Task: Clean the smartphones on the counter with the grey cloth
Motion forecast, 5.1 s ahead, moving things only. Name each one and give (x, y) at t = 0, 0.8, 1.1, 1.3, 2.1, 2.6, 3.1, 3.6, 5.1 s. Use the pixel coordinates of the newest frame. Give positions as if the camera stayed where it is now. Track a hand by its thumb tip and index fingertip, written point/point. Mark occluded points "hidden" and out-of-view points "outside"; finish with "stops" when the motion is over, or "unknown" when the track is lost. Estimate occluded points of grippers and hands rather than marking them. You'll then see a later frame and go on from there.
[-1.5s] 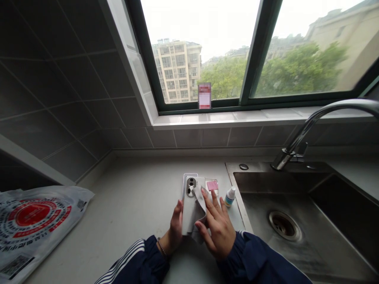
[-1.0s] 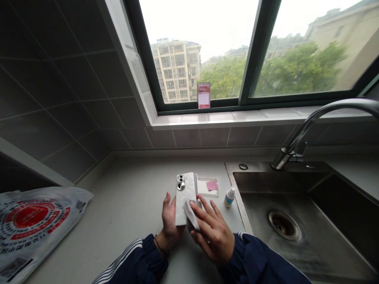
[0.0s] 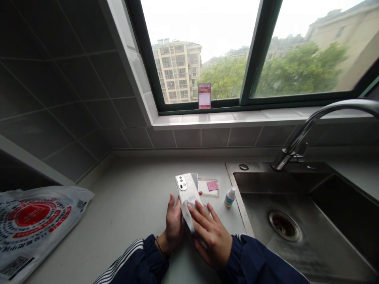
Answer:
white smartphone: (189, 196) (186, 196) (188, 196) (186, 196) (189, 195) (189, 197) (191, 198) (191, 194) (207, 192)
grey cloth: (188, 215) (191, 210) (187, 216) (190, 213) (193, 212) (195, 216) (194, 213) (202, 217) (211, 216)
left hand: (173, 194)/(193, 187) (170, 193)/(192, 186) (172, 193)/(194, 188) (170, 193)/(193, 187) (174, 196)/(194, 188) (172, 194)/(195, 187) (176, 197)/(196, 189) (182, 197)/(193, 186) (191, 199)/(195, 194)
right hand: (199, 235)/(186, 216) (200, 229)/(189, 210) (198, 236)/(186, 217) (200, 231)/(188, 214) (202, 224)/(189, 212) (204, 220)/(192, 210) (201, 223)/(191, 210) (209, 221)/(198, 208) (208, 205)/(211, 204)

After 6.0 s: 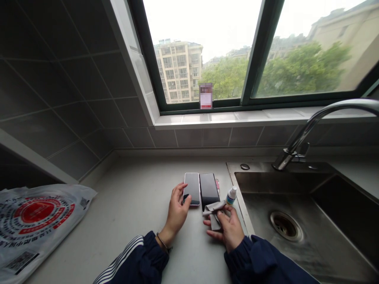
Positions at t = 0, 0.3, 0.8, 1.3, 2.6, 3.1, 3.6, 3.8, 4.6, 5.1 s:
pink smartphone: (192, 189) (192, 189) (192, 189) (191, 189) (186, 187) (197, 200) (197, 200) (198, 201) (197, 208) (192, 194)
grey cloth: (214, 214) (213, 215) (207, 222) (204, 222) (205, 222) (212, 215) (204, 210) (202, 203) (204, 188) (195, 204)
left hand: (190, 195)/(188, 185) (187, 191)/(182, 183) (189, 193)/(180, 180) (187, 193)/(178, 180) (181, 190)/(184, 177) (187, 194)/(197, 187) (187, 198)/(196, 189) (187, 199)/(197, 189) (191, 207)/(196, 193) (175, 195)/(187, 184)
right hand: (215, 206)/(221, 208) (215, 211)/(218, 214) (208, 217)/(208, 221) (206, 220)/(205, 223) (207, 224)/(203, 225) (212, 230)/(207, 225) (206, 229)/(198, 214) (203, 230)/(196, 209) (197, 214)/(195, 192) (193, 234)/(182, 217)

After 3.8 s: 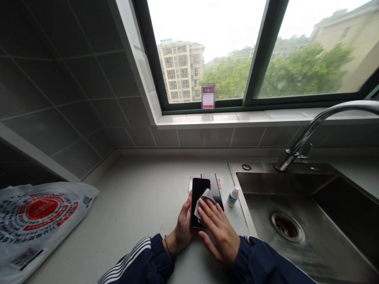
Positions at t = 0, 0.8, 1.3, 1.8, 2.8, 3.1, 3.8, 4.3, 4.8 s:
pink smartphone: (200, 200) (200, 207) (194, 193) (194, 196) (201, 210) (204, 196) (188, 194) (196, 194) (200, 212)
grey cloth: (204, 203) (207, 187) (197, 203) (202, 200) (209, 195) (200, 203) (194, 207) (198, 205) (211, 196)
left hand: (190, 198)/(199, 189) (193, 206)/(198, 193) (177, 194)/(189, 183) (177, 193)/(190, 183) (193, 212)/(202, 193) (186, 208)/(195, 193) (173, 190)/(187, 182) (177, 195)/(192, 185) (189, 211)/(203, 196)
right hand: (205, 230)/(199, 209) (199, 213)/(197, 192) (196, 233)/(184, 216) (200, 223)/(192, 206) (200, 224)/(200, 200) (194, 235)/(187, 212) (193, 237)/(184, 219) (196, 235)/(185, 215) (200, 225)/(200, 202)

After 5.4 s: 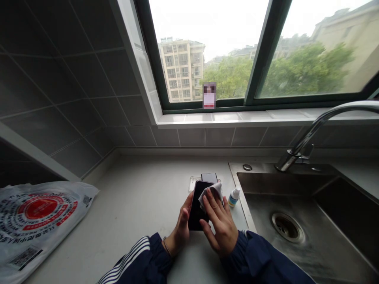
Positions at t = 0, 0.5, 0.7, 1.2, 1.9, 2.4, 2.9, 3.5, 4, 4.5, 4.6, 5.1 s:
pink smartphone: (198, 205) (192, 194) (191, 195) (191, 195) (191, 196) (196, 202) (198, 204) (198, 208) (197, 194) (191, 194) stops
grey cloth: (211, 194) (199, 206) (198, 207) (199, 208) (198, 207) (205, 198) (208, 195) (207, 189) (195, 203) (190, 210) stops
left hand: (183, 208)/(195, 192) (175, 193)/(191, 184) (176, 192)/(192, 185) (176, 190)/(192, 185) (177, 190)/(191, 183) (182, 195)/(196, 188) (185, 198)/(197, 190) (187, 202)/(196, 193) (178, 196)/(194, 188) (175, 190)/(190, 182) stops
right hand: (205, 219)/(204, 198) (199, 232)/(189, 217) (200, 233)/(189, 218) (201, 230)/(191, 221) (201, 227)/(192, 210) (202, 221)/(201, 199) (203, 217)/(204, 194) (199, 210)/(202, 188) (193, 229)/(185, 207) (191, 236)/(182, 218) (192, 237)/(181, 218) (197, 237)/(183, 216)

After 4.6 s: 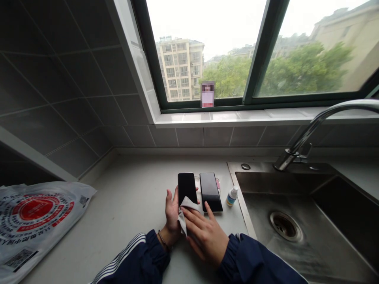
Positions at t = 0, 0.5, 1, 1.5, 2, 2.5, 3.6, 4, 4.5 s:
pink smartphone: (187, 192) (187, 192) (192, 192) (200, 197) (197, 207) (194, 201) (189, 194) (193, 192) (188, 198)
grey cloth: (187, 210) (188, 211) (191, 208) (198, 200) (211, 193) (206, 195) (205, 208) (211, 209) (209, 211)
left hand: (171, 189)/(186, 181) (172, 189)/(189, 182) (175, 192)/(192, 185) (184, 198)/(200, 190) (189, 205)/(204, 196) (182, 196)/(197, 188) (183, 190)/(195, 185) (190, 193)/(191, 184) (187, 191)/(187, 180)
right hand: (189, 236)/(179, 218) (195, 237)/(180, 216) (195, 235)/(181, 213) (197, 223)/(190, 201) (203, 213)/(206, 192) (200, 217)/(200, 194) (205, 217)/(198, 206) (204, 213)/(205, 203) (204, 209)/(203, 204)

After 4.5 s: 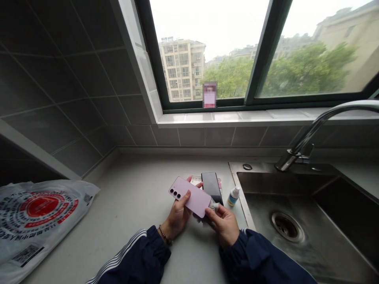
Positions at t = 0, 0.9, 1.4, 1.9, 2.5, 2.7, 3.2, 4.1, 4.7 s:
pink smartphone: (190, 197) (186, 197) (183, 197) (184, 196) (189, 198) (191, 201) (195, 211) (195, 211) (196, 219)
grey cloth: (211, 210) (189, 215) (192, 213) (191, 214) (194, 210) (194, 209) (198, 202) (195, 208) (200, 200)
left hand: (189, 191)/(189, 179) (173, 187)/(193, 188) (171, 186)/(190, 188) (172, 187)/(192, 188) (180, 189)/(194, 187) (183, 188)/(198, 188) (189, 196)/(205, 195) (188, 197)/(205, 198) (189, 203)/(208, 199)
right hand: (206, 209)/(204, 203) (192, 241)/(183, 218) (195, 235)/(185, 218) (195, 237)/(185, 217) (197, 231)/(190, 211) (197, 232)/(190, 212) (197, 230)/(193, 205) (194, 235)/(189, 209) (197, 229)/(194, 203)

